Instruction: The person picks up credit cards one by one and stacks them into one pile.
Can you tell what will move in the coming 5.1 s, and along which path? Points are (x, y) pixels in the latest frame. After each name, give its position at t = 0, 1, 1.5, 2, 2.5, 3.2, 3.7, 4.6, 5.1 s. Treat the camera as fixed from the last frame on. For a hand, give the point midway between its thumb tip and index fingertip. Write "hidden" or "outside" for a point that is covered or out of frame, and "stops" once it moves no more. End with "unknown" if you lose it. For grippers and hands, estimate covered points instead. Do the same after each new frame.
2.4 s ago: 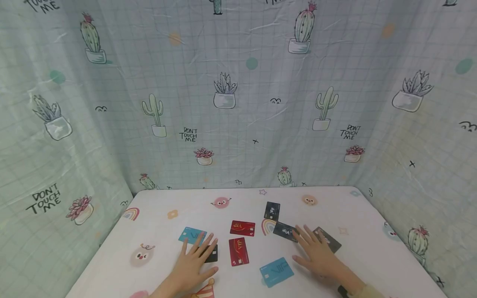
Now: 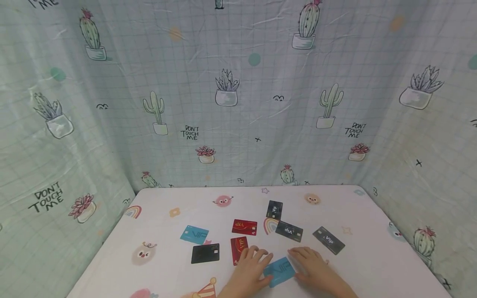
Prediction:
left hand: (273, 268) (277, 277) (276, 280) (276, 278) (276, 278) (275, 278) (275, 278) (272, 272) (270, 266)
right hand: (290, 266) (287, 270) (284, 270) (283, 271) (283, 271) (284, 271) (283, 272) (280, 267) (278, 263)

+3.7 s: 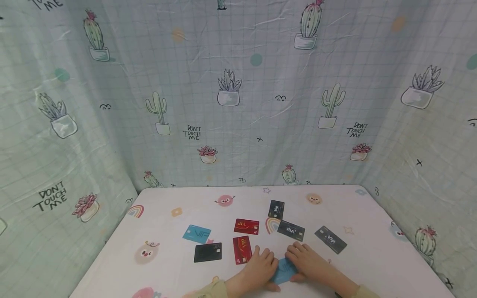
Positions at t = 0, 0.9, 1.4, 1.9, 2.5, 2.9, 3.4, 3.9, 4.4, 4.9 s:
light blue VIP card: (284, 271) (281, 266) (280, 262) (277, 257) (276, 250) (275, 246) stops
left hand: (277, 277) (275, 271) (272, 265) (269, 259) (267, 252) (266, 248) (264, 244) (262, 245) stops
right hand: (285, 271) (282, 266) (280, 262) (279, 258) (278, 251) (278, 247) (277, 243) (277, 244) stops

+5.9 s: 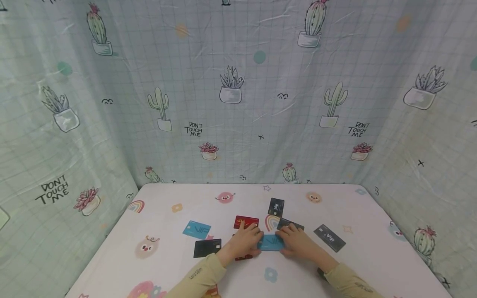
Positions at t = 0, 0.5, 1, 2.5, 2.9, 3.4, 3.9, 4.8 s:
red VIP card: (244, 257) (244, 257) (244, 257) (244, 257) (244, 257) (244, 257) (244, 257) (244, 245)
left hand: (262, 244) (262, 244) (262, 244) (256, 255) (252, 260) (243, 261) (235, 256) (235, 246)
right hand: (276, 244) (276, 243) (276, 243) (272, 249) (268, 253) (262, 256) (255, 258) (247, 259)

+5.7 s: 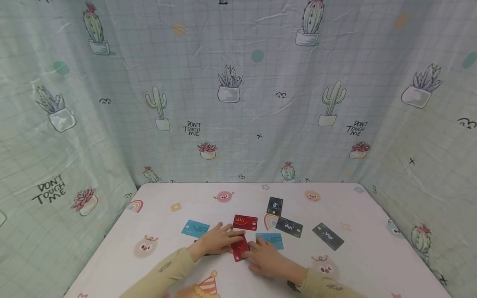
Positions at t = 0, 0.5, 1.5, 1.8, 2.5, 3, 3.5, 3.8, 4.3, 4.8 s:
right hand: (243, 265) (244, 262) (242, 257) stops

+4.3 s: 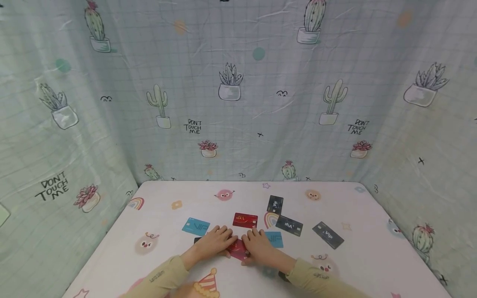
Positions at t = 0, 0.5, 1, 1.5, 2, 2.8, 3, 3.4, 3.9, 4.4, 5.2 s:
red VIP card: (238, 250) (238, 250) (239, 250) (240, 251) (243, 252) (249, 252) (251, 253) (253, 253) (257, 252) (262, 251) (266, 248)
left hand: (233, 249) (233, 250) (233, 250) (235, 251) (236, 251) (239, 253) (241, 255) (244, 255) (248, 255) (253, 254) (257, 251)
right hand: (241, 254) (241, 254) (243, 253) (245, 253) (247, 254) (252, 254) (254, 254) (257, 254) (261, 254) (266, 252) (271, 249)

